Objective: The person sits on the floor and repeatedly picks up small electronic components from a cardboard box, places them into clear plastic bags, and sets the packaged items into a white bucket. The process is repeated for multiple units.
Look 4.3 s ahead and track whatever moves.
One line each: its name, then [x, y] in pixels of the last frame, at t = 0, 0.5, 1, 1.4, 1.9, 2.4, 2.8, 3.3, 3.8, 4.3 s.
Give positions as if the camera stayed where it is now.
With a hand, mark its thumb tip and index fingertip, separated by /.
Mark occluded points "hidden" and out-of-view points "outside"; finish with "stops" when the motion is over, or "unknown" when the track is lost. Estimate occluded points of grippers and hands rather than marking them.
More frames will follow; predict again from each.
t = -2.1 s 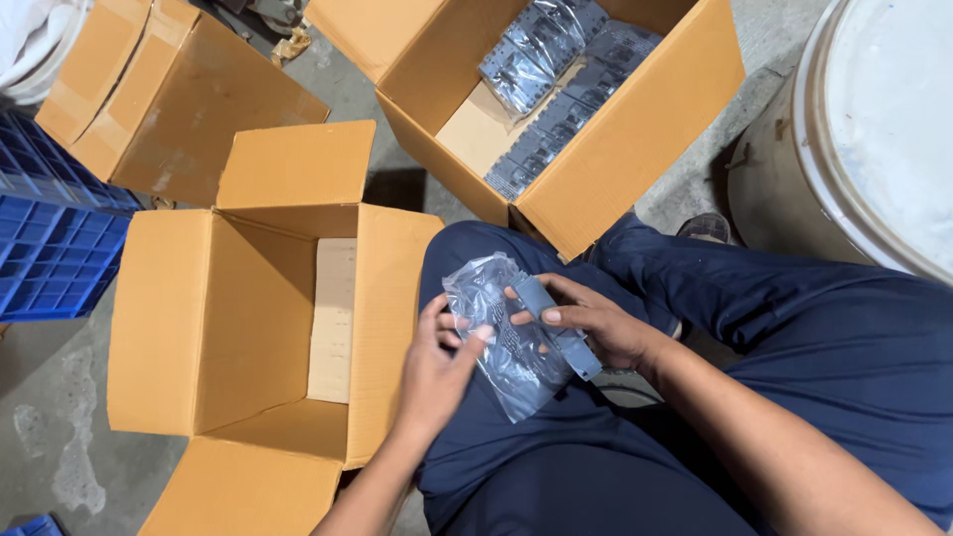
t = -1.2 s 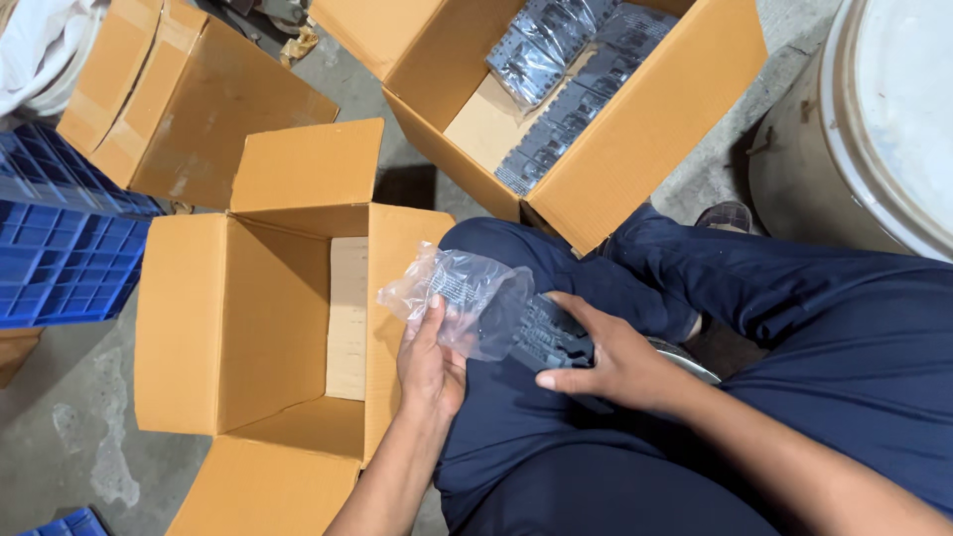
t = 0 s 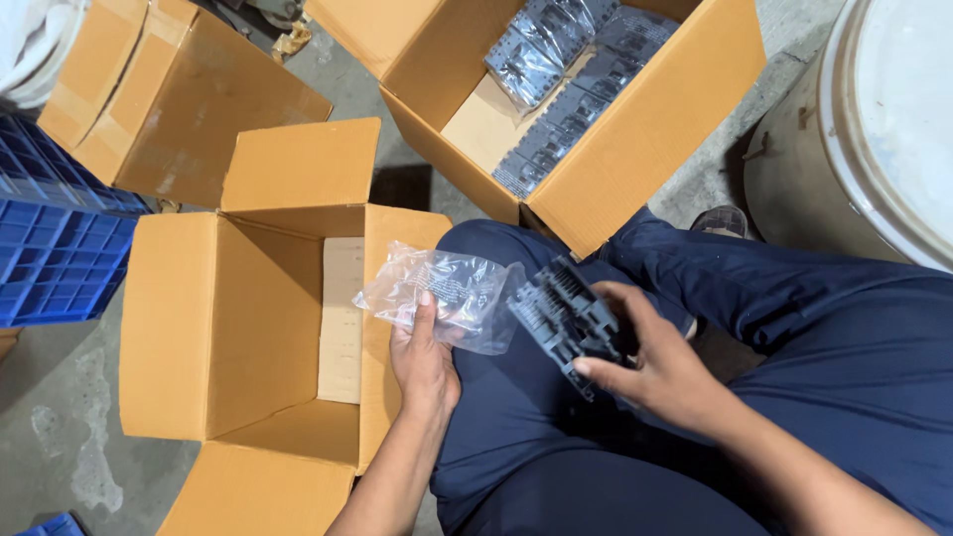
clear plastic bag: [444, 296] [449, 297] [462, 297] [468, 301] [482, 287] [497, 276] [495, 277] [501, 275] [520, 291] [548, 302]
grey plastic electronic component: [570, 323] [546, 353] [542, 355] [536, 348] [536, 336] [538, 320] [542, 318] [538, 311] [537, 319] [559, 323]
left hand: [424, 295]/[427, 285] [431, 295]/[438, 287] [448, 296]/[452, 292] [452, 301]/[460, 301] [476, 308]/[484, 297] [509, 316]/[514, 293] [511, 317]/[522, 310] [511, 301]/[540, 258] [510, 288]/[551, 293] [541, 307]/[580, 305]
right hand: [581, 368]/[594, 294] [551, 387]/[559, 321] [542, 378]/[551, 314] [551, 379]/[551, 287] [554, 375]/[549, 296] [555, 369]/[566, 274] [560, 366]/[560, 284] [566, 363]/[556, 294] [575, 346]/[579, 283] [590, 332]/[599, 322]

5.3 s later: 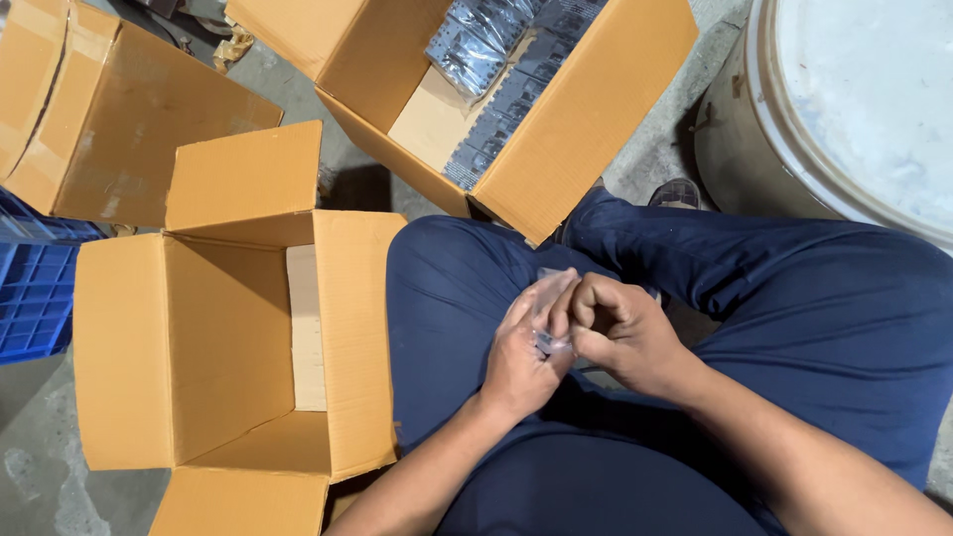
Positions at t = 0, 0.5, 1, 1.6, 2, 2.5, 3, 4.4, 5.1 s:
clear plastic bag: [551, 320] [574, 336] [564, 338] [589, 307] [587, 272] [585, 259] [566, 265] [569, 277] [505, 141]
grey plastic electronic component: [554, 335] [587, 345] [568, 335] [589, 307] [587, 275] [585, 262] [566, 268] [569, 278] [502, 141]
left hand: [583, 342]/[570, 277] [572, 311]/[576, 283] [525, 275]/[540, 265] [552, 283]/[566, 250] [586, 303]/[567, 233] [590, 300]/[561, 223] [561, 295]/[551, 234] [556, 307]/[553, 246] [474, 166]/[465, 115]
right hand: [574, 336]/[594, 328] [600, 283]/[598, 275] [582, 308]/[523, 327] [578, 312]/[552, 268] [559, 305]/[590, 230] [551, 319]/[601, 227] [548, 333]/[585, 231] [578, 309]/[580, 238] [603, 251]/[634, 189]

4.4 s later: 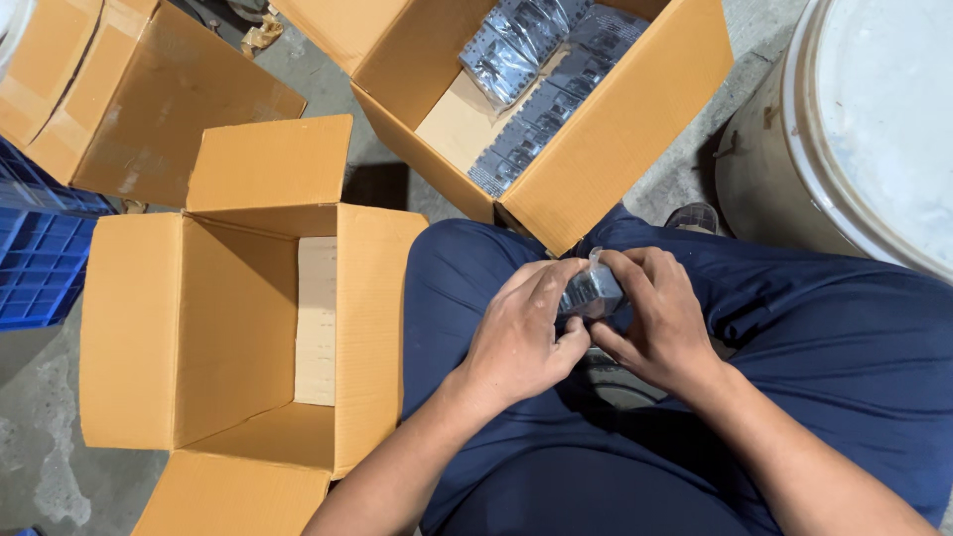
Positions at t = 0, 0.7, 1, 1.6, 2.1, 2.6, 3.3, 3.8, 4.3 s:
clear plastic bag: [590, 292] [539, 153] [471, 85] [441, 159] [454, 166] [455, 166] [451, 138] stops
grey plastic electronic component: [590, 293] [536, 153] [471, 85] [441, 159] [455, 166] [455, 166] [453, 139] stops
left hand: [576, 322]/[579, 260] [506, 175]/[502, 123] [458, 77]/[445, 52] [427, 124]/[417, 117] [444, 158]/[434, 128] [442, 157]/[439, 148] [331, 201]/[326, 187] [411, 311]/[400, 305] [401, 326]/[395, 324]
right hand: [595, 325]/[604, 254] [626, 269]/[665, 211] [628, 269]/[659, 215] [625, 273]/[647, 219] [622, 275]/[643, 223] [619, 274]/[638, 229] [694, 238]/[706, 208] [725, 206]/[737, 190] [721, 223]/[733, 212]

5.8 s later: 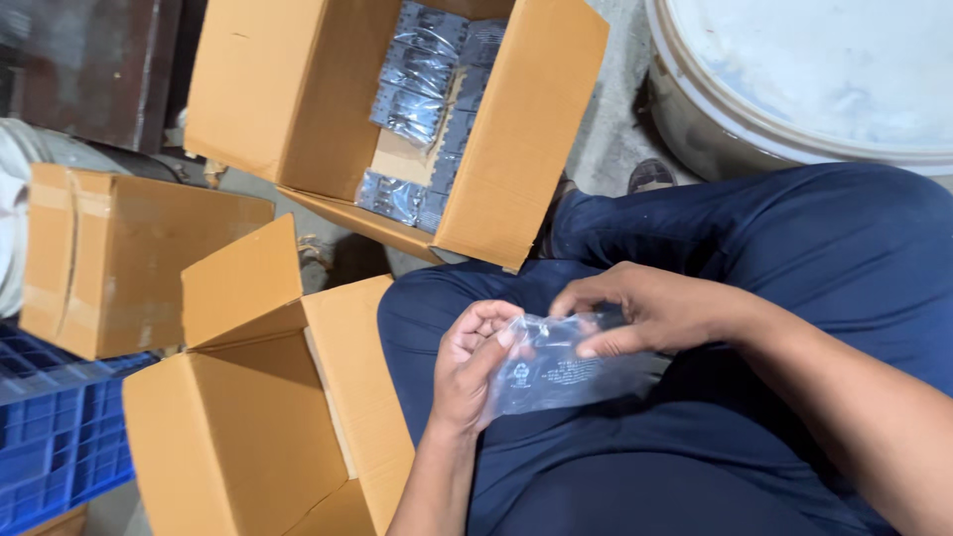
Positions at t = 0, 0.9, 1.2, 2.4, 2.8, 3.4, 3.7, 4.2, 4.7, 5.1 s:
clear plastic bag: [566, 365] [570, 324] [540, 308] [492, 280] [482, 278] [495, 276] [510, 280] [490, 273] [478, 266] [486, 267]
left hand: [510, 332]/[515, 316] [503, 366]/[511, 295] [466, 346]/[510, 304] [473, 285]/[489, 279] [459, 284]/[471, 278] [476, 284]/[492, 277] [491, 288]/[509, 282] [476, 281]/[494, 275] [462, 276]/[479, 268] [478, 281]/[489, 276]
right hand: [581, 357]/[556, 324] [581, 290]/[583, 288] [582, 286]/[580, 277] [568, 278]/[576, 292] [570, 284]/[588, 293] [567, 284]/[566, 247] [565, 283]/[567, 216] [570, 273]/[573, 284] [582, 271]/[579, 271] [568, 280]/[576, 287]

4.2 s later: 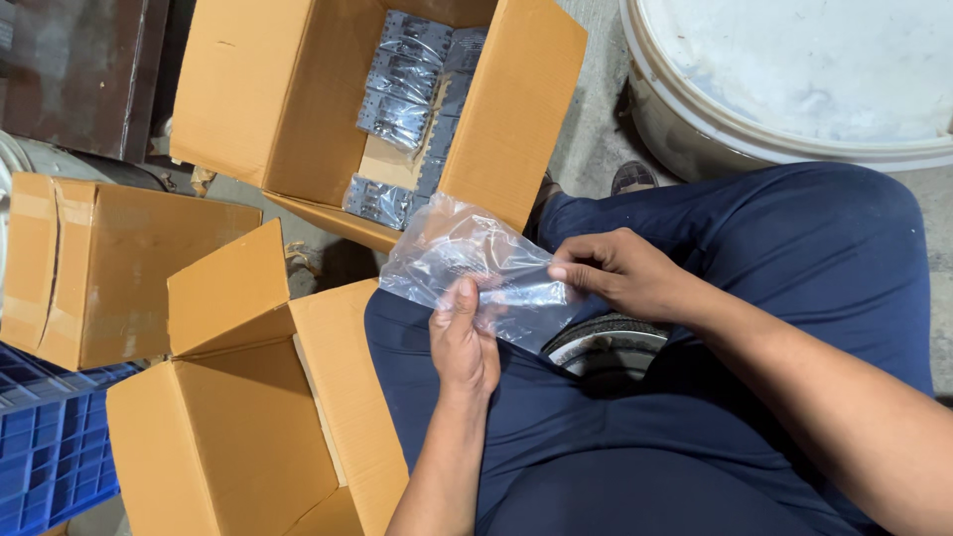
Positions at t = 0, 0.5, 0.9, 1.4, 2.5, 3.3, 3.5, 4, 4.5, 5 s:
clear plastic bag: [476, 274] [464, 267] [472, 268] [485, 273] [498, 201] [498, 198] [500, 196] [506, 196] [510, 187] [513, 185]
left hand: [463, 282]/[481, 276] [449, 277]/[465, 270] [465, 282]/[475, 277] [489, 284]/[501, 280] [492, 215]/[492, 210] [482, 204]/[490, 192] [480, 206]/[492, 185] [479, 213]/[484, 198] [487, 205]/[488, 196] [490, 202]/[493, 194]
right hand: [554, 272]/[558, 284] [567, 270]/[563, 270] [552, 279]/[561, 286] [555, 274]/[596, 281] [564, 250]/[581, 267] [686, 164]/[692, 164] [896, 40]/[904, 35] outside [896, 30]/outside [914, 18]/outside

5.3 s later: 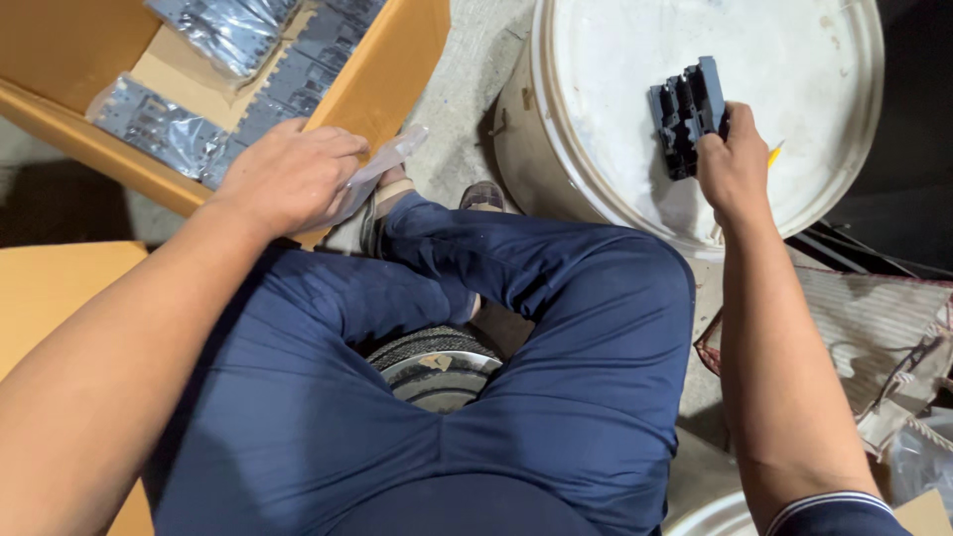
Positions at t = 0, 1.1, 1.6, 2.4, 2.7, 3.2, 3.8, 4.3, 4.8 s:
clear plastic bag: [375, 171] [372, 174] [299, 221] [307, 212] [305, 212] [326, 224] [361, 225] [385, 215] [382, 235]
grey plastic electronic component: [688, 118] [461, 304] [455, 294] [465, 284] [465, 280] [440, 307] [443, 303] [463, 295] [455, 304]
left hand: [343, 181]/[347, 176] [360, 171]/[359, 166] [286, 215]/[301, 215] [303, 223]/[305, 207] [299, 221]/[305, 206] [323, 228]/[331, 209] [369, 248]/[380, 249] [395, 261]/[408, 237] [383, 281]/[418, 238]
right hand: [710, 139]/[720, 109] [470, 312]/[472, 288] [459, 302]/[451, 284] [446, 302]/[458, 269] [447, 302]/[457, 268] [433, 321]/[432, 299] [441, 316]/[440, 255] [450, 320]/[448, 257] [450, 318]/[442, 280]

